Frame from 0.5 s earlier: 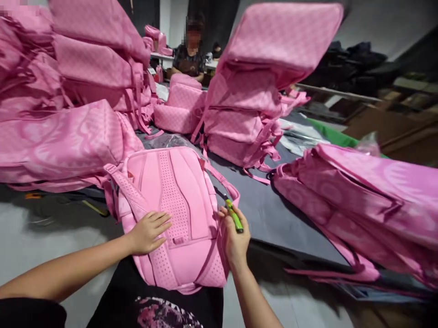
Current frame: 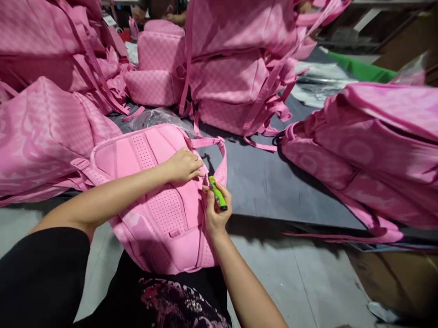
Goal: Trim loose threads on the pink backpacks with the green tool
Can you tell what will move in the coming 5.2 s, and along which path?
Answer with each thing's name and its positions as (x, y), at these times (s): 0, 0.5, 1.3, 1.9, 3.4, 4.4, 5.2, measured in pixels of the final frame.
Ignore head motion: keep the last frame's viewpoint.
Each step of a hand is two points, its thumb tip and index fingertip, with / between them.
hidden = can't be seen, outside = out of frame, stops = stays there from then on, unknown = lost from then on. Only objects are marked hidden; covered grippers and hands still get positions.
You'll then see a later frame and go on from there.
pink backpack with padded mesh back: (163, 200) (167, 198) (157, 200) (161, 187) (156, 196) (157, 187) (162, 199)
green thread trimming tool: (218, 193) (213, 194) (183, 159) (178, 162) (156, 96) (210, 169) (215, 170)
left hand: (203, 174)/(195, 169) (189, 172)/(182, 162) (176, 166)/(177, 165) (157, 134)/(146, 132) (152, 135)/(149, 131) (188, 166)/(180, 169) (193, 163)/(184, 166)
right hand: (209, 193)/(214, 184) (205, 196)/(208, 187) (181, 163)/(187, 161) (182, 164)/(180, 160) (158, 99)/(160, 103) (196, 162)/(197, 169) (197, 164)/(198, 169)

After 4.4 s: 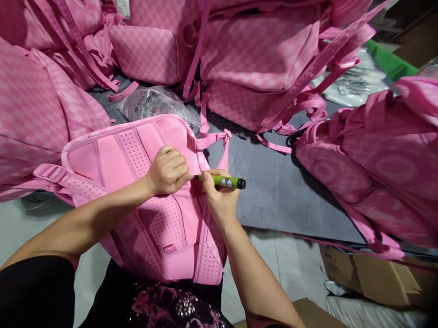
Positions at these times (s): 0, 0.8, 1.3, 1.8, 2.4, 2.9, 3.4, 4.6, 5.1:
pink backpack with padded mesh back: (151, 200) (158, 215) (159, 255) (197, 295) (210, 279) (201, 264) (198, 251) (196, 250) (213, 263)
green thread trimming tool: (222, 181) (228, 183) (289, 275) (254, 277) (256, 253) (232, 226) (228, 222) (217, 214) (207, 218)
left hand: (194, 176)/(182, 175) (200, 172)/(187, 170) (247, 208)/(185, 187) (202, 229)/(210, 222) (205, 208)/(249, 167) (203, 194)/(230, 158) (200, 194)/(234, 156) (198, 190)/(227, 157) (176, 194)/(208, 153)
right hand: (205, 171)/(203, 178) (205, 172)/(204, 177) (243, 235)/(261, 204) (228, 235)/(222, 235) (236, 243)/(242, 220) (222, 231)/(206, 223) (219, 220)/(209, 212) (210, 216)/(201, 207) (195, 219)/(186, 203)

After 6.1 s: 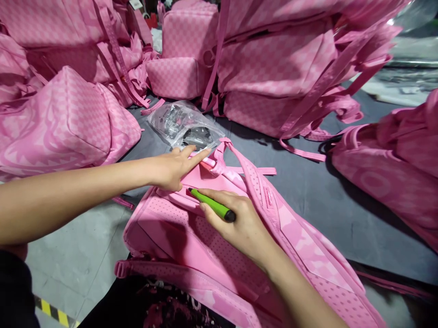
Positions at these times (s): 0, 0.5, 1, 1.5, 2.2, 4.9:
pink backpack with padded mesh back: (226, 251) (224, 247) (225, 247) (228, 245) (220, 237) (170, 198)
green thread trimming tool: (211, 205) (205, 201) (204, 201) (208, 202) (196, 196) hidden
left hand: (178, 183)/(211, 150) (177, 183)/(212, 149) (182, 179)/(214, 152) (174, 179)/(209, 150) (178, 175)/(209, 152) (186, 173)/(207, 151)
right hand: (202, 202)/(192, 189) (197, 201)/(188, 190) (196, 200)/(187, 187) (198, 202)/(187, 191) (189, 195)/(182, 190) unknown

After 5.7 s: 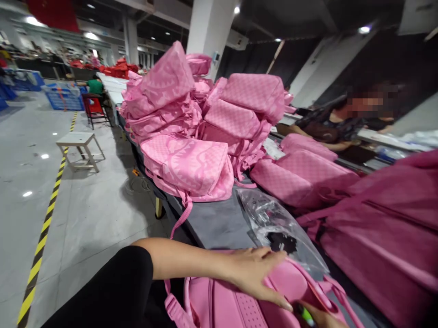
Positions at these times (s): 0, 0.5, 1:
pink backpack with padded mesh back: (253, 299) outside outside
green thread trimming tool: hidden (323, 326) (285, 320)
left hand: (292, 313)/(283, 249) (255, 284)/(273, 253) (256, 288)/(272, 255)

